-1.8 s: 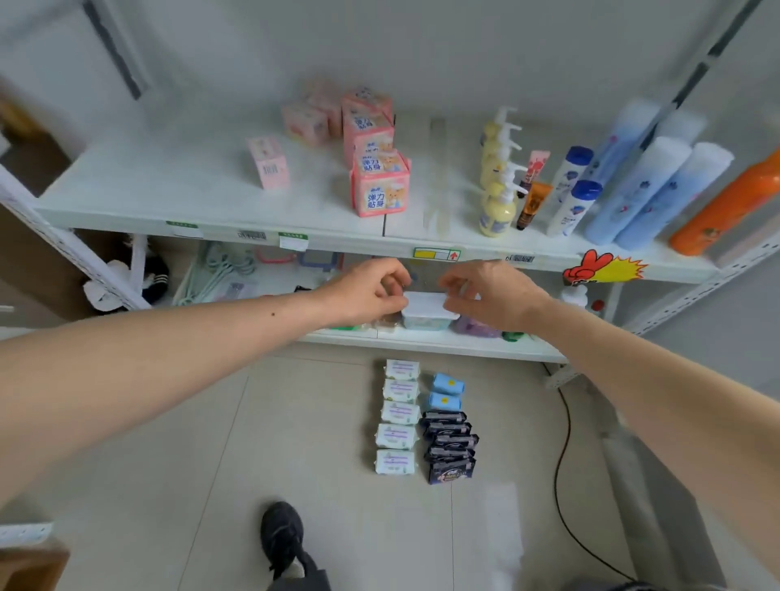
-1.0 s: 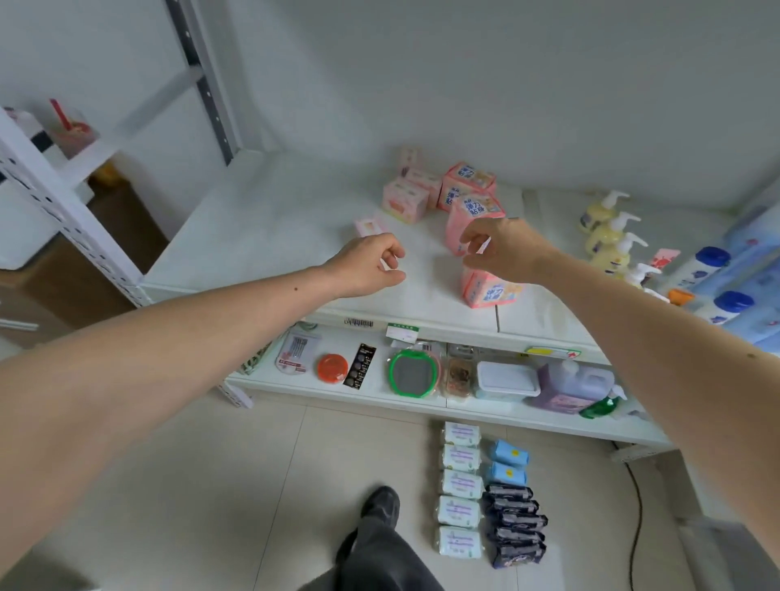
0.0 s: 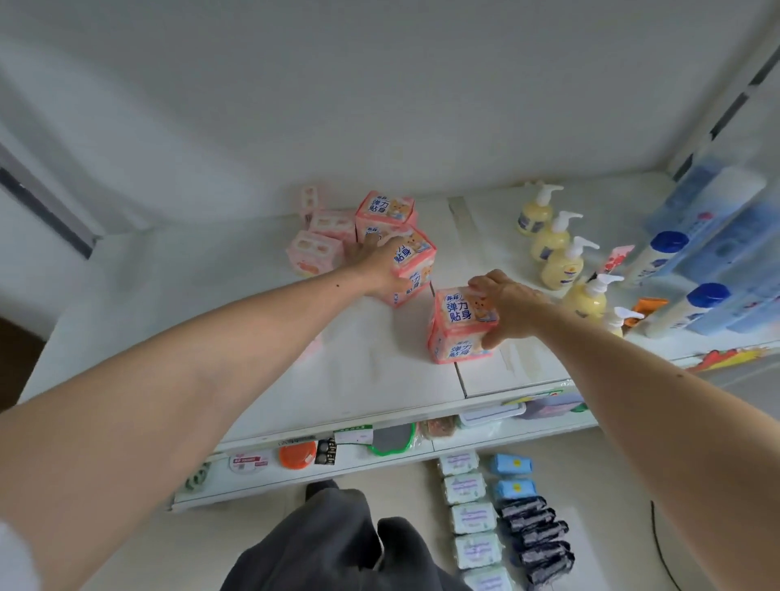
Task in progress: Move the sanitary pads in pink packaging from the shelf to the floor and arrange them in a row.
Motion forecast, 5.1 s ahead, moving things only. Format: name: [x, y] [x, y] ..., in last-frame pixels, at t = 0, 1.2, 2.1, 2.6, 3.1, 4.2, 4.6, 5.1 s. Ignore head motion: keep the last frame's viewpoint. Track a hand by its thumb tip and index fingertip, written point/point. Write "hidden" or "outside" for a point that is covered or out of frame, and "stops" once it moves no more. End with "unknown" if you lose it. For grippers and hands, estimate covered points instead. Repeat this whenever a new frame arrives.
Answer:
pink sanitary pad pack: [461, 325] [473, 336] outside outside [733, 544] [574, 489] stops
pink sanitary pad pack: [407, 263] [419, 291] [612, 465] [696, 541] [652, 487] [552, 456] stops
left hand: [413, 287]/[402, 240] [413, 312]/[409, 261] [621, 527]/[629, 445] outside/[716, 528] [672, 515]/[666, 470] [556, 479]/[555, 451] [563, 478]/[555, 448] [624, 486]/[613, 457]
right hand: [483, 349]/[468, 283] [487, 369]/[499, 295] outside/[754, 534] outside [754, 584]/[742, 514] [592, 507]/[577, 472] [603, 514]/[592, 472] [661, 503]/[649, 479]

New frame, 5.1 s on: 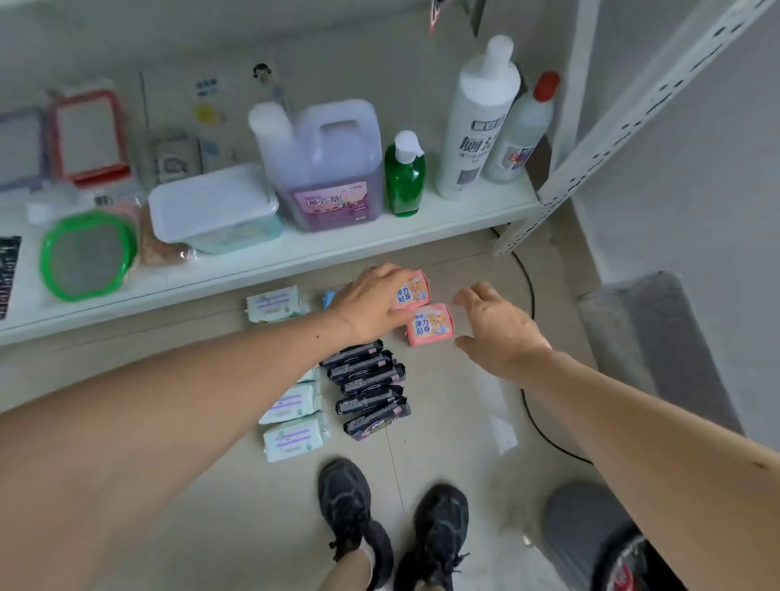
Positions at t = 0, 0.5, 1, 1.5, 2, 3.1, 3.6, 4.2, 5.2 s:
pink sanitary pad pack: outside outside outside outside outside outside outside hidden [415, 426]
left hand: [413, 313]/[413, 271] [257, 385]/[270, 296] unknown
right hand: [460, 334]/[456, 299] [370, 394]/[358, 333] unknown

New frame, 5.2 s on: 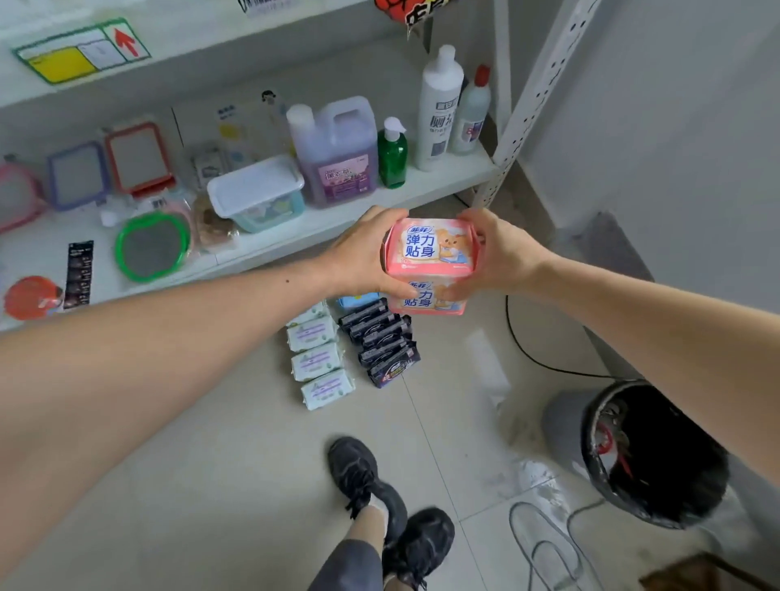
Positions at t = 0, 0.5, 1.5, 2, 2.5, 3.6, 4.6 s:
pink sanitary pad pack: [430, 264] [449, 291] [434, 308] stops
left hand: [417, 297]/[405, 213] [442, 317]/[433, 268] [430, 323]/[420, 301] [425, 292]/[420, 276] [371, 236]/[370, 220] outside outside
right hand: [441, 295]/[453, 221] [462, 312]/[461, 267] [441, 322]/[448, 293] [449, 286]/[452, 266] [428, 218]/[424, 203] outside outside

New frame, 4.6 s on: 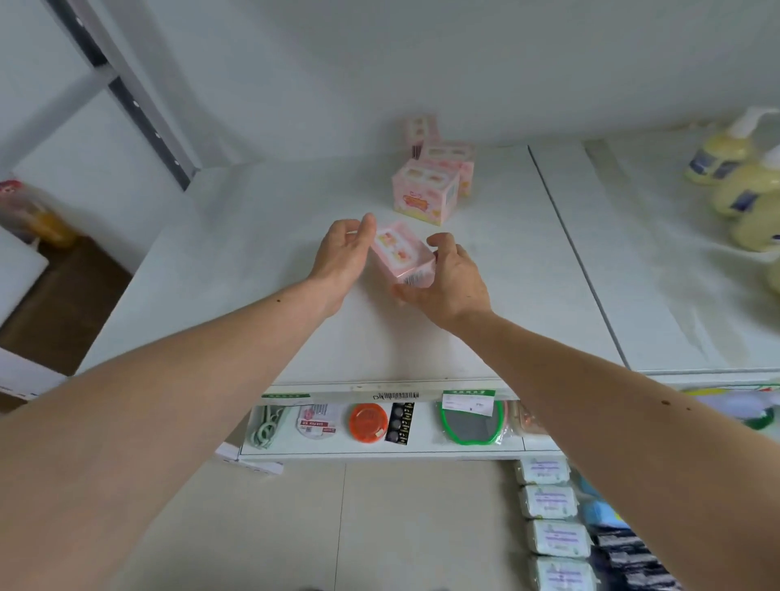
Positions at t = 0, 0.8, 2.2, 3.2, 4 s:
small pink box: [403, 256] [452, 232] [517, 310] outside outside
small pink box: [425, 191] [430, 190] [421, 272] outside outside
left hand: [370, 214]/[366, 227] [422, 172]/[406, 142] [424, 289]/[403, 246] outside outside
right hand: [396, 286]/[430, 240] [463, 261]/[487, 223] [524, 355]/[552, 298] outside outside

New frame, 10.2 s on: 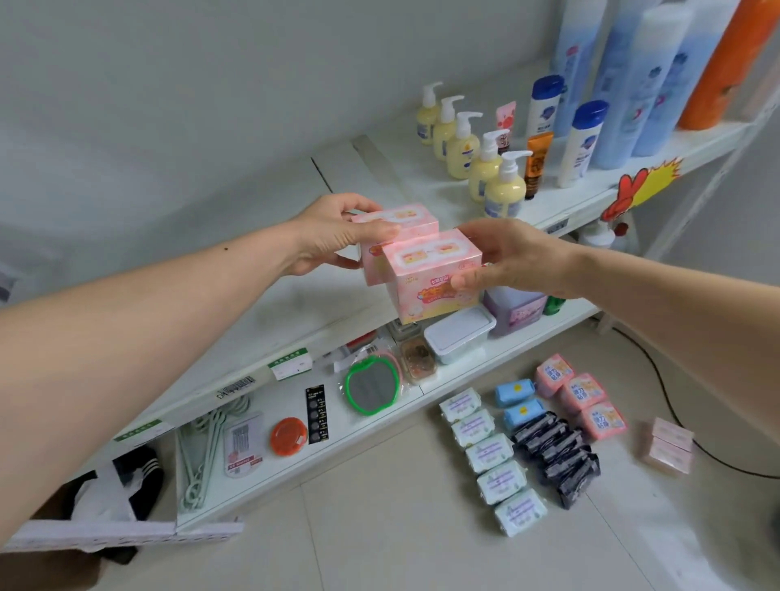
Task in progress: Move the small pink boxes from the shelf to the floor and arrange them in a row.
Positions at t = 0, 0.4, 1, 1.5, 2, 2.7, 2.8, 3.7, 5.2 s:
small pink box: [434, 275] [613, 271] [747, 318] outside outside outside outside [689, 506] [716, 491]
small pink box: [396, 236] [561, 214] [708, 264] [758, 342] outside [761, 343] [741, 357] [676, 476] [710, 470]
left hand: [397, 235]/[386, 216] [557, 208]/[547, 194] [713, 275]/[702, 248] [742, 369]/[743, 307] outside outside/[760, 341] outside/[748, 352] [686, 476]/[678, 467] [704, 464]/[683, 455]
right hand: [455, 286]/[442, 255] [647, 287]/[617, 247] outside/[752, 297] outside outside outside outside [699, 527]/[703, 497] [732, 493]/[740, 480]

